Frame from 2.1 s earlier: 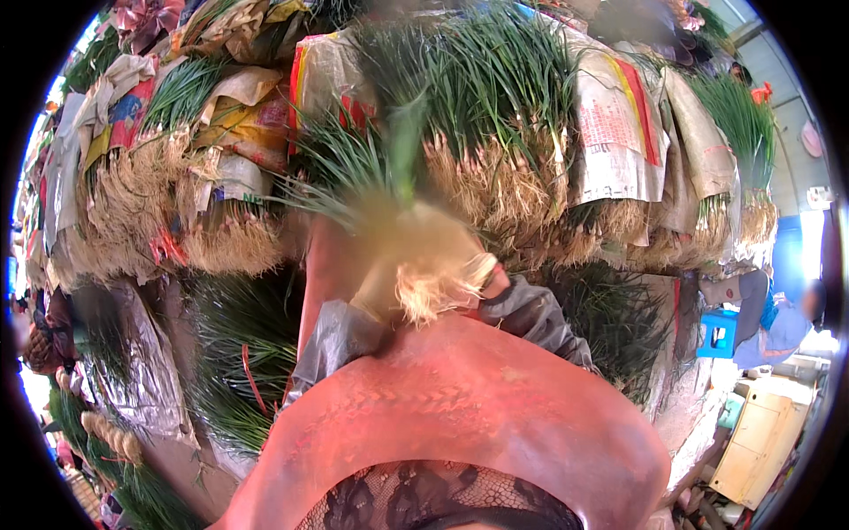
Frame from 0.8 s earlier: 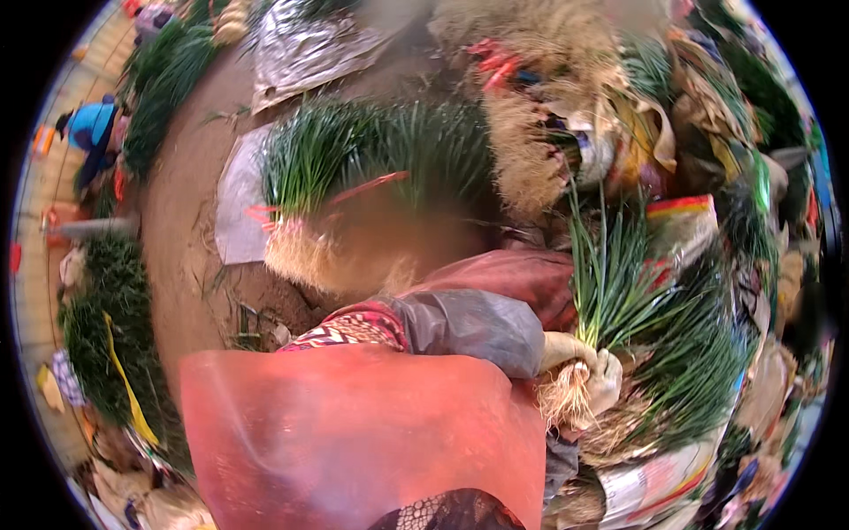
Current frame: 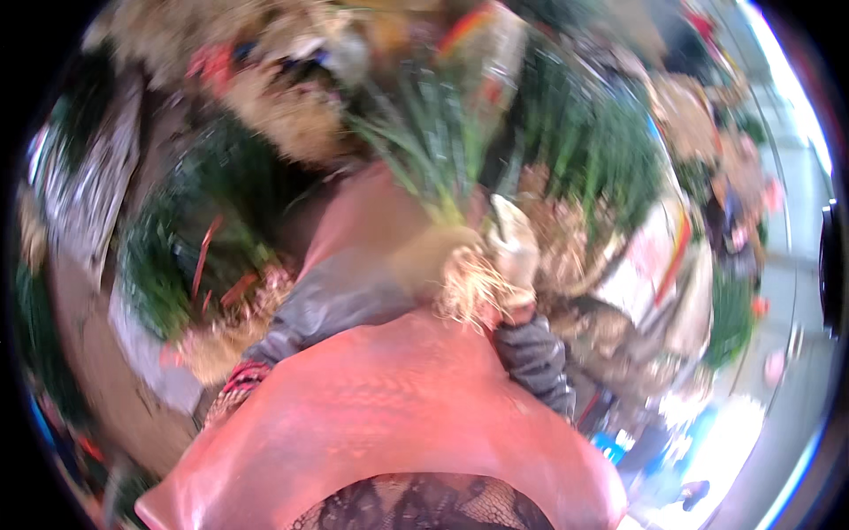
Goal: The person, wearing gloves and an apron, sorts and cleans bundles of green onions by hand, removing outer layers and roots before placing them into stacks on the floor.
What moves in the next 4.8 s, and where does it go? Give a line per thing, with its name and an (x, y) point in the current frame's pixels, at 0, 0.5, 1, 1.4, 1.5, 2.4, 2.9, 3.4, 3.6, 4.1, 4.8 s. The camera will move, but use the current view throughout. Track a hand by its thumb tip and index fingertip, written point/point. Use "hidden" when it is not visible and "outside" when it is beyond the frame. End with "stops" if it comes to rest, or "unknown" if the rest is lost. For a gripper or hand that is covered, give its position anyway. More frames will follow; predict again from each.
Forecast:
bunch of green onions: (444, 199) (463, 217) (496, 180) (482, 208) (490, 210) (472, 214) (460, 216) (469, 228) (472, 216) (475, 236) (474, 216)
single green onion: hidden hidden (621, 243) (550, 228) (550, 229) hidden hidden hidden hidden hidden hidden
single green onion: hidden hidden hidden hidden hidden hidden (530, 318) (528, 313) (575, 352) (523, 238) hidden
left hand: (476, 244)/(481, 250) (481, 250)/(481, 252) (510, 219)/(519, 214) (491, 251)/(496, 254) (490, 251)/(496, 256) (458, 244)/(475, 243) (459, 256)/(477, 252) (456, 265)/(469, 259) (459, 257)/(470, 252) (475, 277)/(478, 287) (474, 260)/(475, 270)
right hand: (494, 224)/(500, 200) (513, 279)/(514, 279) (603, 260)/(606, 267) (541, 243)/(528, 246) (529, 239)/(525, 241) (493, 227)/(515, 199) (562, 269)/(565, 269) (510, 287)/(499, 285) (548, 326)/(533, 332) (480, 276)/(481, 262) (561, 305)/(551, 298)

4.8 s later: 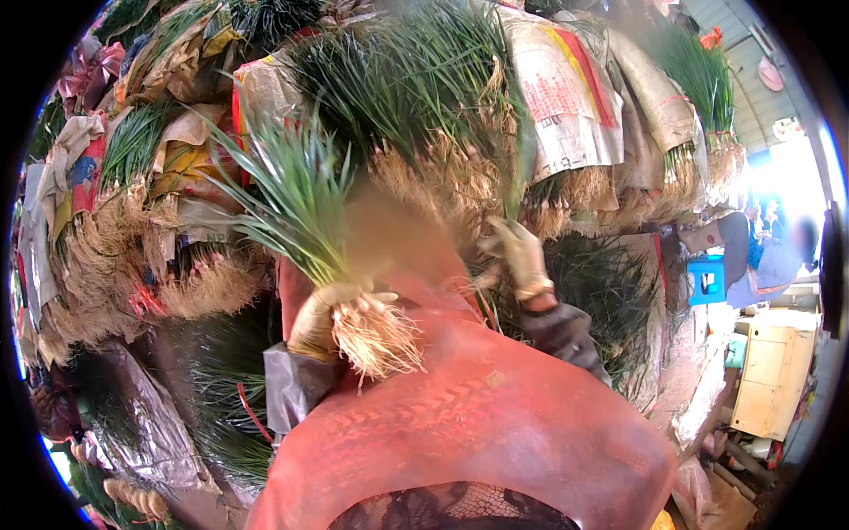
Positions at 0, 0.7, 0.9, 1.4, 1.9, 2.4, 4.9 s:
bunch of green onions: (321, 258) (320, 240) (318, 245) (323, 240) (326, 243) (319, 243) (332, 244)
thin green onion: hidden (480, 116) (540, 208) hidden hidden hidden hidden
left hand: (353, 285)/(367, 287) (347, 261)/(375, 254) (341, 264)/(364, 254) (358, 256)/(381, 246) (356, 255)/(374, 251) (352, 250)/(374, 247) (346, 256)/(364, 246)
right hand: (499, 220)/(491, 221) (477, 124)/(478, 122) (535, 210)/(535, 211) (409, 169)/(406, 174) (433, 188)/(443, 180) (443, 146)/(434, 143) (440, 219)/(454, 215)

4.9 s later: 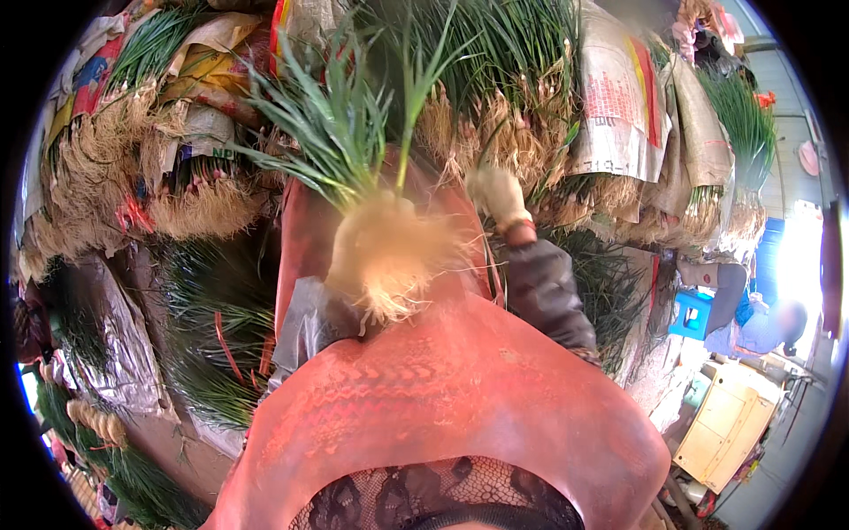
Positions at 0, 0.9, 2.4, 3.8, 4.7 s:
bunch of green onions: (358, 185) (377, 182) (329, 181) (330, 165) (345, 189)
single green onion: hidden hidden hidden (424, 88) (389, 159)
left hand: (371, 201)/(393, 194) (404, 200)/(425, 205) (347, 195)/(378, 171) (357, 183)/(382, 174) (365, 207)/(383, 205)
right hand: (465, 181)/(480, 181) (465, 139)/(468, 122) (471, 215)/(486, 208) (416, 116)/(425, 120) (410, 176)/(412, 170)

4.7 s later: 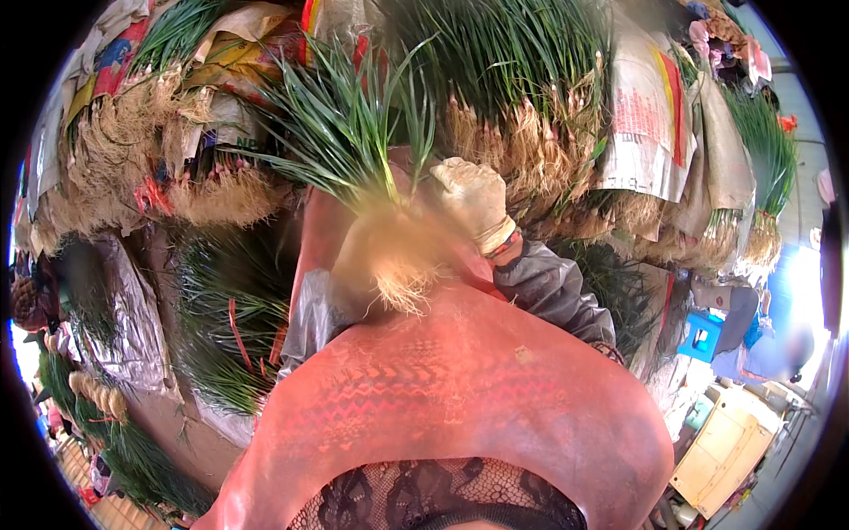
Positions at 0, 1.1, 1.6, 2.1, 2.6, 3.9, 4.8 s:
bunch of green onions: (371, 188) (390, 185) (313, 130) (355, 172) (361, 175) (378, 178) (369, 161)
handful of green onions with roots: hidden hidden hidden hidden hidden (565, 93) (585, 65)
single green onion: hidden hidden hidden (486, 85) (413, 133) hidden hidden
left hand: (390, 209)/(409, 207) (391, 211)/(409, 212) (322, 143)/(352, 129) (380, 187)/(407, 177) (368, 191)/(390, 175) (408, 202)/(421, 204) (395, 191)/(415, 180)
right hand: (438, 181)/(440, 174) (424, 188)/(429, 184) (426, 120)/(448, 100) (500, 105)/(497, 103) (414, 161)/(399, 166) (430, 153)/(434, 152) (579, 89)/(601, 86)

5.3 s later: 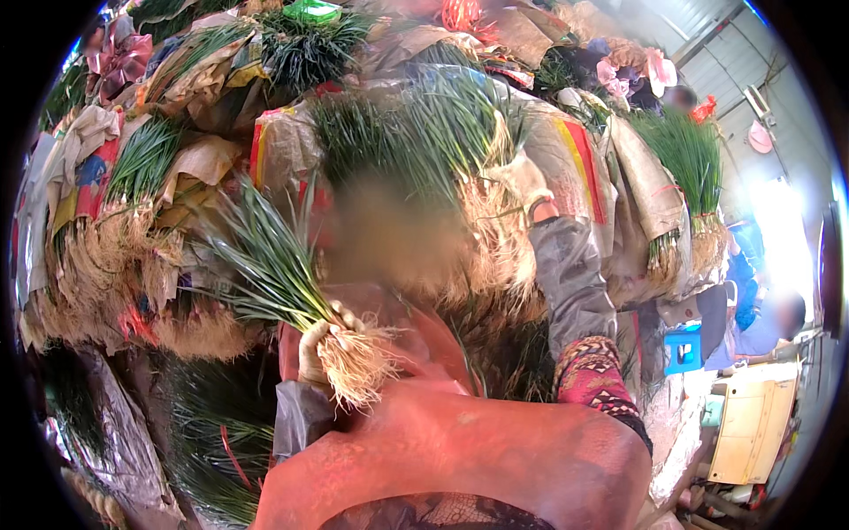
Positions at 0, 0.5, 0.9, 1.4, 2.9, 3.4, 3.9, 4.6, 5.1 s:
bunch of green onions: (302, 305) (307, 315) (290, 325) (299, 328) (322, 343) (285, 347) (317, 371) (322, 351) (289, 324)
handful of green onions with roots: (475, 166) (370, 241) hidden hidden hidden hidden hidden hidden hidden
left hand: (323, 325)/(337, 307) (327, 324)/(346, 313) (310, 341)/(328, 322) (321, 344)/(339, 332) (307, 344)/(322, 336) (291, 363)/(305, 341) (334, 387)/(361, 373) (337, 366)/(356, 364) (305, 339)/(325, 319)
right hand: (488, 171)/(511, 146) (381, 289)/(375, 262) (437, 226)/(458, 189) (395, 244)/(413, 238) (365, 311)/(366, 308) (405, 340)/(416, 333) (353, 338)/(350, 335) (358, 326)/(347, 325) (515, 288)/(521, 275)

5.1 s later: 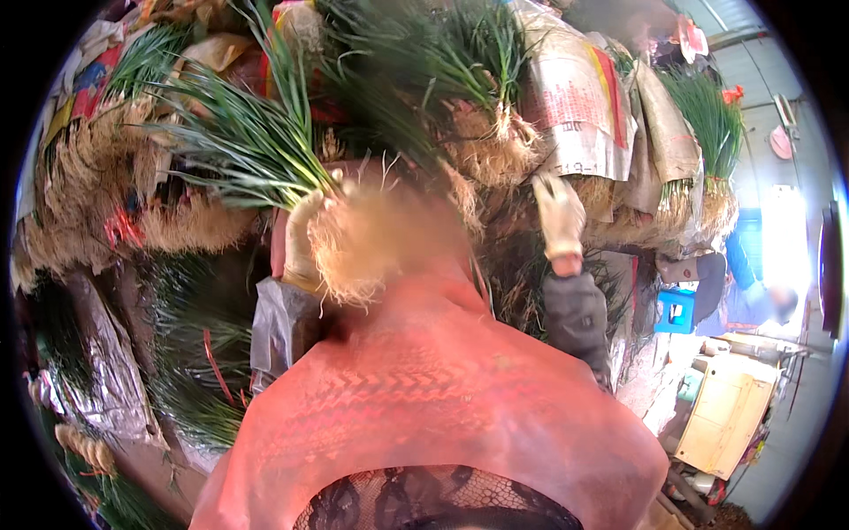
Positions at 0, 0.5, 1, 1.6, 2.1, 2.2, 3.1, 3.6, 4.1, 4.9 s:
bunch of green onions: (299, 179) (329, 202) (341, 199) (342, 200) (306, 167) (315, 181) (327, 212) (313, 216) (328, 214) (311, 219)
single green onion: hidden (434, 123) (415, 137) hidden hidden hidden hidden hidden hidden hidden
thin green onion: hidden hidden hidden (470, 177) (607, 248) hidden hidden hidden hidden hidden
single green onion: hidden hidden hidden hidden hidden hidden hidden (407, 150) (366, 166) hidden
left hand: (315, 196)/(340, 177) (338, 209)/(359, 198) (362, 210)/(383, 205) (359, 211)/(384, 208) (317, 184)/(344, 161) (315, 195)/(338, 179) (327, 223)/(348, 212) (321, 234)/(342, 223) (341, 229)/(362, 221) (326, 232)/(349, 225)
right hand: (540, 185)/(545, 175) (429, 149)/(434, 153) (417, 172)/(411, 169) (456, 198)/(457, 200) (564, 237)/(572, 234) (531, 215)/(539, 206) (482, 163)/(482, 158) (401, 177)/(402, 176) (383, 194)/(380, 170) (583, 209)/(577, 212)

